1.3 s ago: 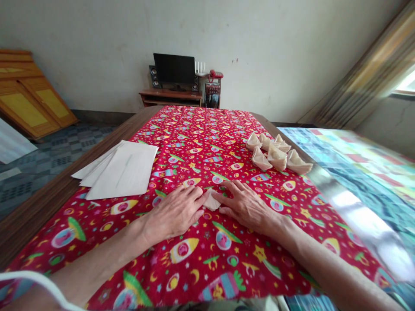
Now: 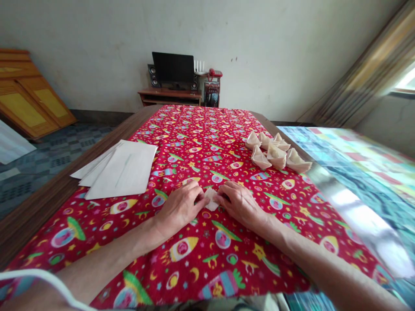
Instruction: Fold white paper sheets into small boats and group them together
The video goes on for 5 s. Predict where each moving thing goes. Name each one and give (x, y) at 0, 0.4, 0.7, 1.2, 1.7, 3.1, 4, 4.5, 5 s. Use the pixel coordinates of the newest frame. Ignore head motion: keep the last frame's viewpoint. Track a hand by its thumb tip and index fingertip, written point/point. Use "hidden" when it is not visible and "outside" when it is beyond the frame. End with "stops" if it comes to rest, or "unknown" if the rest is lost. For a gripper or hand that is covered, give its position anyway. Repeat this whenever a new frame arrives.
small folded paper boat: (211, 200) (209, 200) (211, 185) (211, 175) (211, 178) (209, 181) stops
left hand: (206, 198)/(200, 202) (203, 198)/(196, 200) (203, 187)/(199, 189) (204, 172)/(208, 171) (206, 182)/(207, 182) (205, 179)/(200, 182) (205, 178)/(199, 180) (205, 176)/(201, 177) (206, 174)/(203, 177)
right hand: (216, 197)/(222, 201) (218, 198)/(221, 200) (218, 188)/(221, 194) (208, 180)/(211, 188) (215, 182)/(214, 185) (216, 179)/(219, 183) (216, 179)/(218, 181) (210, 181)/(218, 182) (215, 175)/(219, 178)

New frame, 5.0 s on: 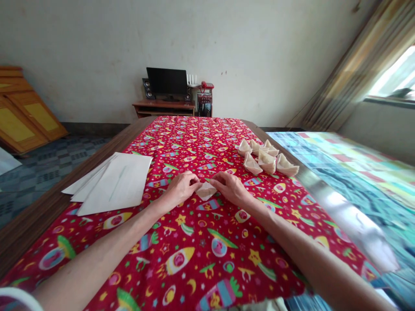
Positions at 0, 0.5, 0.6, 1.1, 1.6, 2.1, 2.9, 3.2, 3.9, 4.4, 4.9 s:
small folded paper boat: (206, 191) (207, 193) (207, 194) (208, 183) (207, 181) (209, 185) (209, 185) (204, 187) (204, 186) (205, 179) (197, 193)
left hand: (201, 183)/(199, 186) (205, 185)/(204, 187) (205, 185)/(204, 191) (199, 176)/(199, 178) (189, 180)/(188, 183) (194, 188)/(210, 180) (205, 201)/(211, 187) (193, 199)/(199, 189) (192, 191)/(200, 185) (195, 185)/(198, 179) unknown
right hand: (210, 183)/(214, 185) (211, 188)/(211, 190) (211, 188)/(210, 189) (215, 180)/(216, 185) (224, 176)/(224, 181) (223, 181)/(223, 183) (214, 199)/(209, 188) (217, 197)/(211, 190) (215, 188)/(217, 183) (214, 186)/(219, 191) (205, 201)/(208, 200)

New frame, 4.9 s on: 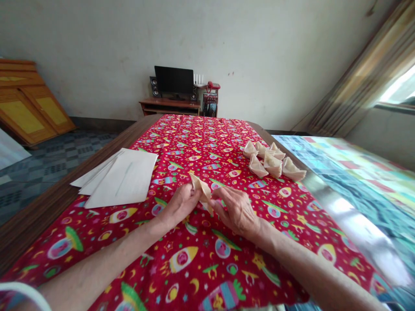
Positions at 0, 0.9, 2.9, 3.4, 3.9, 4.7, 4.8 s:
small folded paper boat: (202, 193) (210, 196) (258, 167) stops
right hand: (210, 201)/(212, 200) (216, 193)/(219, 198) (262, 164)/(262, 170) (259, 160)/(262, 167) (232, 192)/(236, 198) (228, 193)/(233, 198) (229, 194)/(233, 198)

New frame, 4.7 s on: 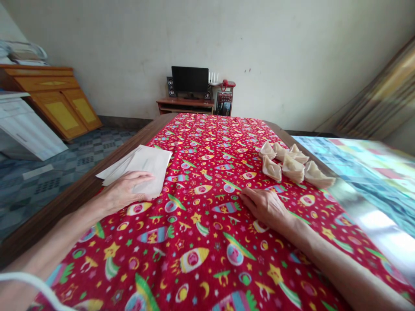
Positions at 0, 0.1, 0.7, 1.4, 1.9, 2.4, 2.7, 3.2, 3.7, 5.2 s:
white paper sheet: (146, 169) (146, 169) (146, 169) (146, 169) (146, 169) (145, 171) (153, 174) (223, 186) (226, 194) (226, 190)
right hand: (242, 196)/(246, 202) (242, 197)/(246, 202) (242, 196)/(247, 202) (243, 196)/(247, 202) (243, 196)/(246, 202) (243, 196)/(247, 203) (242, 196)/(245, 202) (232, 213)/(225, 208) (244, 208)/(232, 209) (240, 190)/(243, 199)

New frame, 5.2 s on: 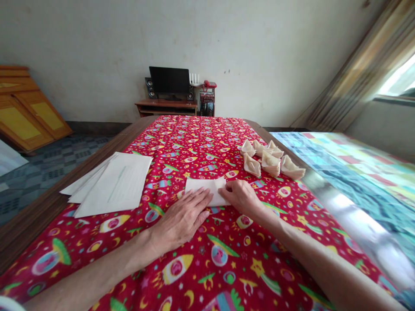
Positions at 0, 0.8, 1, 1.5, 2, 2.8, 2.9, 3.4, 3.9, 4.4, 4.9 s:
left hand: (208, 214)/(214, 197) (207, 213)/(215, 198) (206, 213)/(215, 199) (208, 216)/(215, 200) (193, 223)/(203, 204) (199, 222)/(209, 207) (192, 221)/(202, 205) (192, 211)/(199, 200) (186, 197)/(197, 190) (191, 210)/(196, 211) (189, 199)/(184, 207)
right hand: (223, 189)/(227, 198) (223, 189)/(226, 198) (223, 188)/(226, 197) (217, 208)/(212, 195) (228, 222)/(222, 207) (231, 218)/(224, 208) (229, 216)/(222, 207) (204, 210)/(205, 214) (223, 198)/(212, 196) (220, 207)/(216, 208) (216, 195)/(219, 202)

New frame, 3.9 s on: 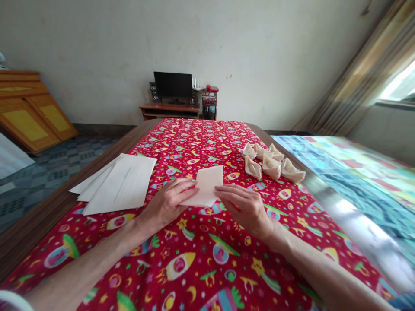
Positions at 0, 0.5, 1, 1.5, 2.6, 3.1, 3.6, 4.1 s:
white paper sheet: (206, 187) (204, 196) (204, 194) stops
left hand: (189, 198)/(200, 191) (193, 210)/(198, 211) (192, 199)/(187, 208) (191, 195)/(191, 189) (204, 213)/(212, 201) (190, 217)/(201, 205) (188, 209)/(195, 203) (196, 203)/(202, 203)
right hand: (225, 199)/(214, 196) (222, 208)/(217, 209) (217, 196)/(220, 203) (216, 194)/(220, 199) (213, 204)/(209, 199) (221, 214)/(215, 204) (221, 212)/(215, 204) (225, 204)/(219, 193)

